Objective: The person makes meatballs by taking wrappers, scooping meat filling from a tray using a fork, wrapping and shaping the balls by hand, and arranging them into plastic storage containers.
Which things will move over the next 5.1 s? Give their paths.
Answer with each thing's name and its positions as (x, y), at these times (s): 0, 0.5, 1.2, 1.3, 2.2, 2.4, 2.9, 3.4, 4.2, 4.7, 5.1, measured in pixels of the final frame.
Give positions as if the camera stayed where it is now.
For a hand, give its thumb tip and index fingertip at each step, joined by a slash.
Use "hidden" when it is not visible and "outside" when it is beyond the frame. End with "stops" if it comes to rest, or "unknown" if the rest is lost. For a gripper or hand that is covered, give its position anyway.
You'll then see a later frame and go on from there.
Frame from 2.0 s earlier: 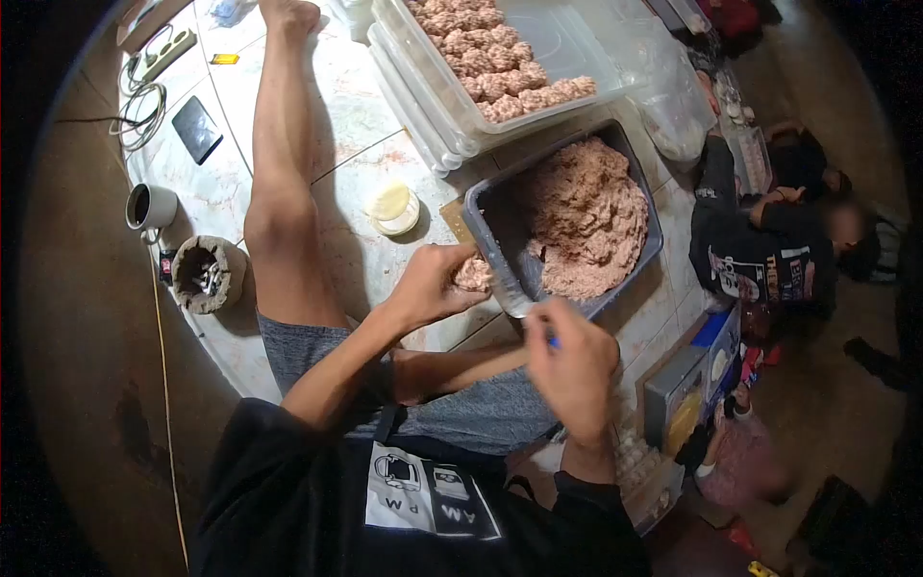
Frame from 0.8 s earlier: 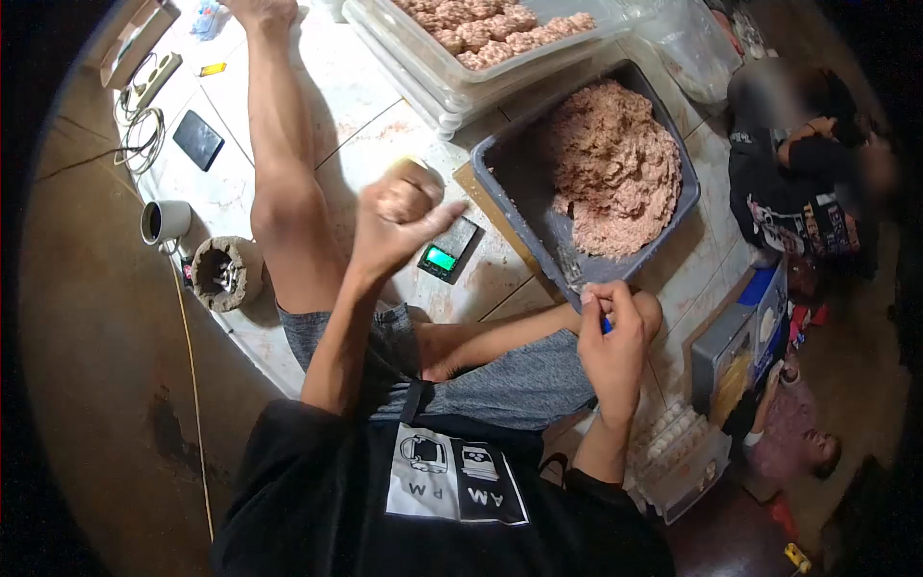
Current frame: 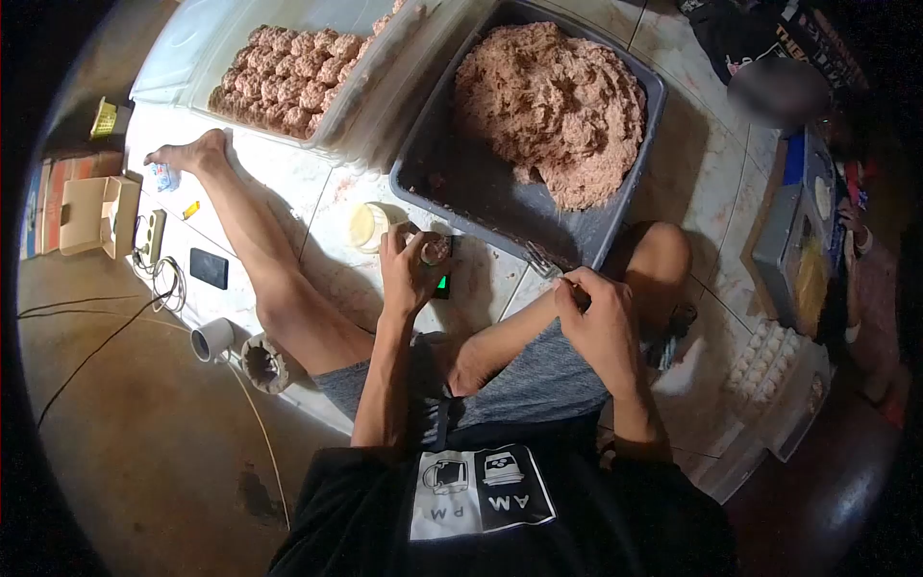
fork with blue handle: (557, 274) (570, 273) (623, 163) (608, 158) (410, 262) (433, 269) (401, 270) (402, 274) (439, 223) (460, 271) (442, 275)
wrapped pink meatball: hidden (362, 229) (367, 232) (367, 237) (374, 248) (341, 255) (391, 252) (394, 254) (415, 285) (411, 272) (403, 271)
left hand: (447, 261)/(430, 235) (361, 234)/(351, 220) (359, 226)/(366, 208) (358, 229)/(366, 207) (326, 239)/(377, 210) (303, 252)/(345, 225) (337, 241)/(393, 223) (346, 240)/(396, 227) (386, 271)/(422, 255) (437, 282)/(422, 266) (440, 284)/(418, 264)
right hand: (562, 282)/(569, 285) (575, 282)/(581, 282) (628, 182)/(627, 171) (610, 175)/(610, 165) (421, 269)/(414, 255) (434, 274)/(435, 266) (397, 272)/(404, 270) (409, 276)/(416, 272) (417, 273)/(432, 280) (456, 283)/(451, 275) (454, 294)/(445, 288)

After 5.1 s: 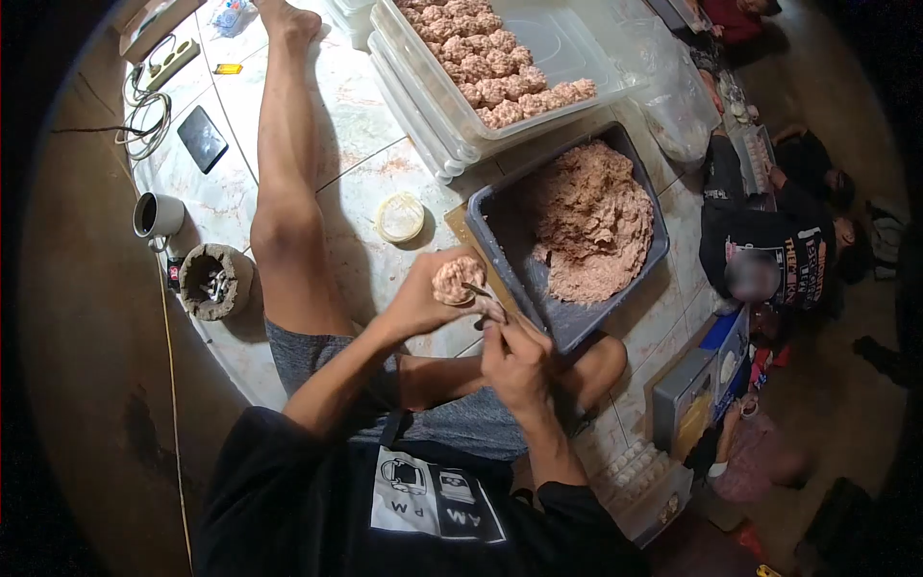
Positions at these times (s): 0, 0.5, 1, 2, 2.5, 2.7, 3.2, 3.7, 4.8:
fork with blue handle: (493, 303) (510, 304) (509, 320) (510, 324) (512, 308) (517, 321) (623, 237) (624, 309) (493, 333)
wrapped pink meatball: (459, 281) (448, 265) (460, 275) (466, 282) (476, 297) (473, 288) (473, 299) (464, 286) (459, 300)
left hand: (487, 309)/(475, 283) (485, 305)/(474, 276) (498, 302)/(479, 277) (498, 308)/(475, 290) (475, 302)/(467, 291) (477, 294)/(468, 285) (503, 317)/(483, 300) (496, 318)/(489, 290) (491, 275)/(473, 262)
right hand: (496, 322)/(491, 314) (509, 324)/(509, 308) (503, 330)/(500, 335) (493, 329)/(494, 332) (519, 314)/(517, 316) (522, 321)/(523, 322) (622, 242)/(625, 240) (617, 307)/(620, 305) (498, 335)/(501, 334)

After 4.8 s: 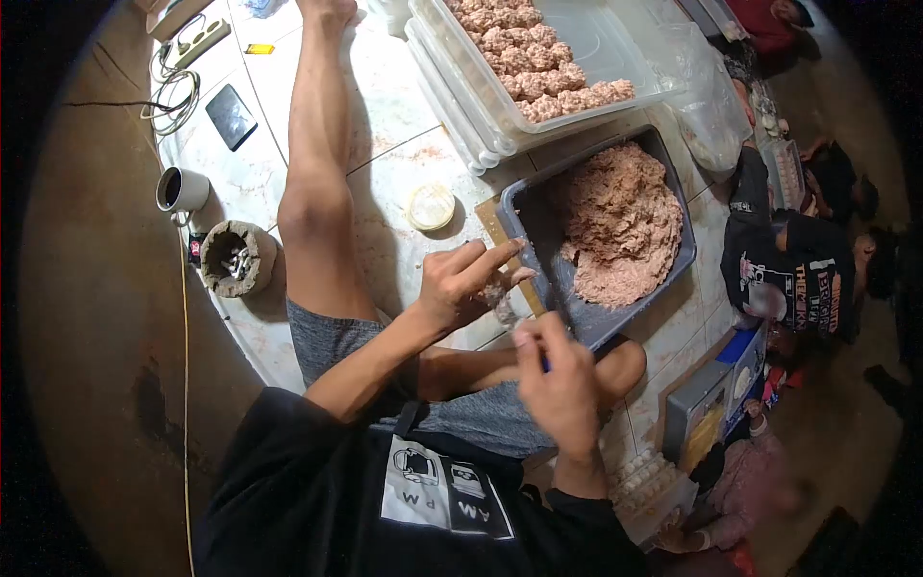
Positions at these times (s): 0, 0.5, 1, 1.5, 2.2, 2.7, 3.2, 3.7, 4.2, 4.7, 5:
fork with blue handle: (521, 329) (624, 266) (631, 300) (631, 300) (631, 300) (631, 300) (631, 300) (631, 300) (631, 282) (621, 255) (652, 267)
wrapped pink meatball: hidden (466, 265) (541, 157) (619, 50) (589, 72) stops
wrapped pink meatball: (487, 293) (439, 236) (428, 237) (454, 249) (479, 268) (573, 234) (576, 46) stops
left hand: (521, 270)/(504, 256) (479, 229)/(452, 235) (466, 223)/(446, 240) (490, 250)/(465, 257) (509, 284)/(492, 268) (434, 214)/(439, 181) (438, 205)/(441, 208) (444, 222)/(439, 200) (440, 216)/(440, 209) (415, 182)/(417, 180) (417, 179)/(436, 179)
right hand: (525, 331)/(528, 330) (629, 271)/(632, 267) (451, 266)/(462, 242) (604, 46)/(614, 37) (595, 98)/(584, 65) (564, 232)/(560, 196) outside/(567, 39) (626, 71)/(651, 46) (621, 292)/(620, 295) (620, 271)/(618, 269) (645, 285)/(641, 282)

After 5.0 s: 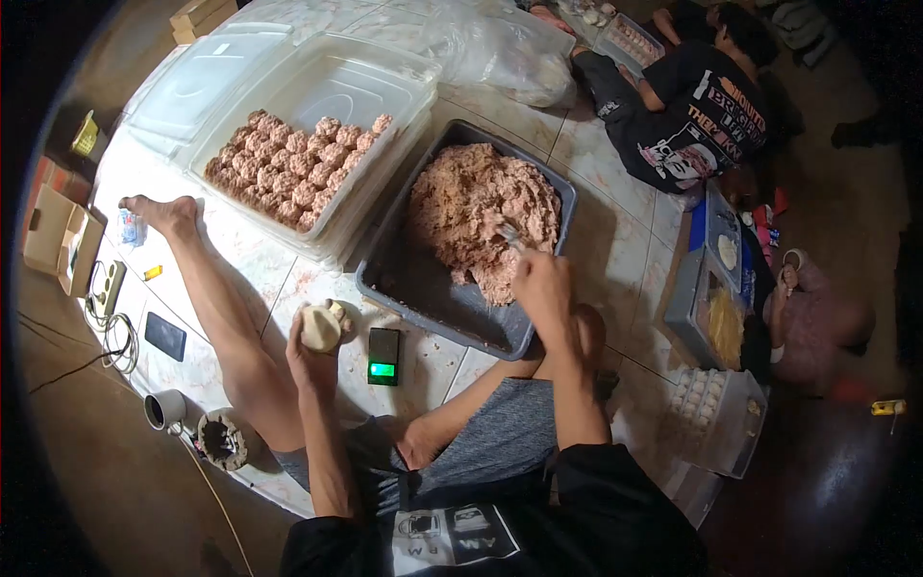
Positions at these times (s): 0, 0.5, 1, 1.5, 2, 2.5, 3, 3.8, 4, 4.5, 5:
fork with blue handle: (516, 242) (501, 251) (471, 275) (389, 318) (369, 347) (367, 354) (342, 357) (341, 352) (339, 348) (449, 282) (406, 288)
left hand: (290, 315)/(309, 302) (294, 319)/(306, 301) (315, 317)/(328, 298) (290, 319)/(316, 299) (345, 323)/(345, 316) (277, 335)/(316, 313) (279, 336)/(318, 310) (279, 337)/(323, 307) (278, 335)/(325, 304) (275, 335)/(310, 312) (278, 334)/(308, 305)
right hand: (525, 260)/(522, 259) (508, 263)/(508, 268) (480, 260)/(482, 259) (394, 316)/(400, 314) (368, 345)/(374, 342) (377, 353)/(375, 343) (358, 358)/(359, 353) (355, 354)/(359, 351) (358, 353)/(363, 349) (463, 296)/(461, 281) (422, 300)/(418, 282)

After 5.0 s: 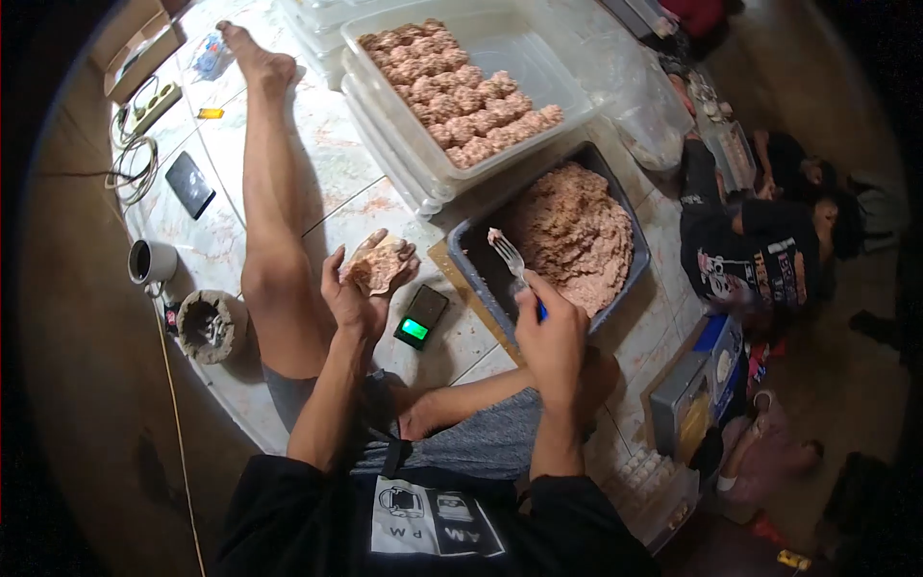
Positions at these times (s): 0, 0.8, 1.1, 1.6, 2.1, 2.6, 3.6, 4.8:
fork with blue handle: (522, 276) (476, 291) (497, 294) (488, 283) (473, 339) (481, 330) (501, 335) (478, 334)
wrapped pink meatball: (376, 268) (434, 307) (412, 319) (434, 319) (440, 316) (414, 286) (421, 293) (445, 306)
left hand: (342, 248)/(387, 233) (400, 260)/(442, 257) (384, 253)/(445, 279) (437, 282)/(430, 273) (455, 332)/(450, 312) (462, 322)/(435, 283) (466, 326)/(441, 303) (446, 313)/(438, 299)
right hand: (527, 292)/(527, 274) (456, 296)/(474, 295) (461, 309)/(471, 309) (460, 307)/(456, 315) (465, 342)/(459, 331) (486, 343)/(483, 328) (501, 343)/(497, 340) (486, 337)/(491, 343)

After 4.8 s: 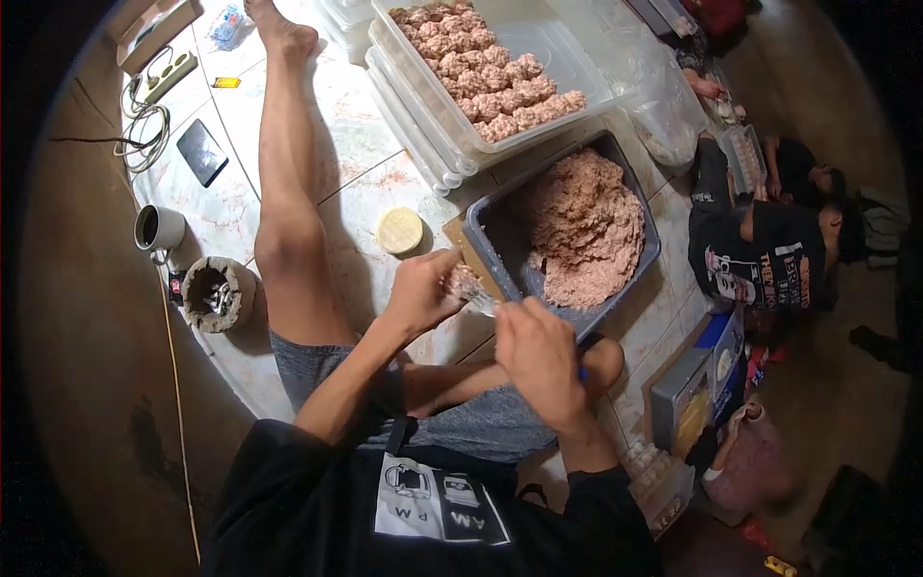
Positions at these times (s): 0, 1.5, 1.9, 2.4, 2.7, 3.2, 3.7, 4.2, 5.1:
fork with blue handle: (495, 309) (506, 316) (576, 269) (578, 271) (578, 300) stops
wrapped pink meatball: (460, 281) (456, 290) (408, 259) (454, 286) (427, 278) (449, 280) (441, 283) (441, 283) (587, 153)
left hand: (461, 288)/(454, 273) (478, 290)/(455, 288) (452, 255)/(419, 270) (464, 290)/(459, 277) (441, 282)/(440, 256) (461, 282)/(453, 266) (445, 271)/(432, 249) (403, 221)/(395, 223) (410, 254)/(408, 233)
right hand: (503, 311)/(507, 318) (523, 320)/(518, 316) (582, 269)/(585, 277) (576, 271)/(581, 272) (478, 297)/(488, 303) (469, 464)/(481, 459) (469, 474)/(480, 465) (547, 378)/(557, 376) (555, 135)/(572, 117)

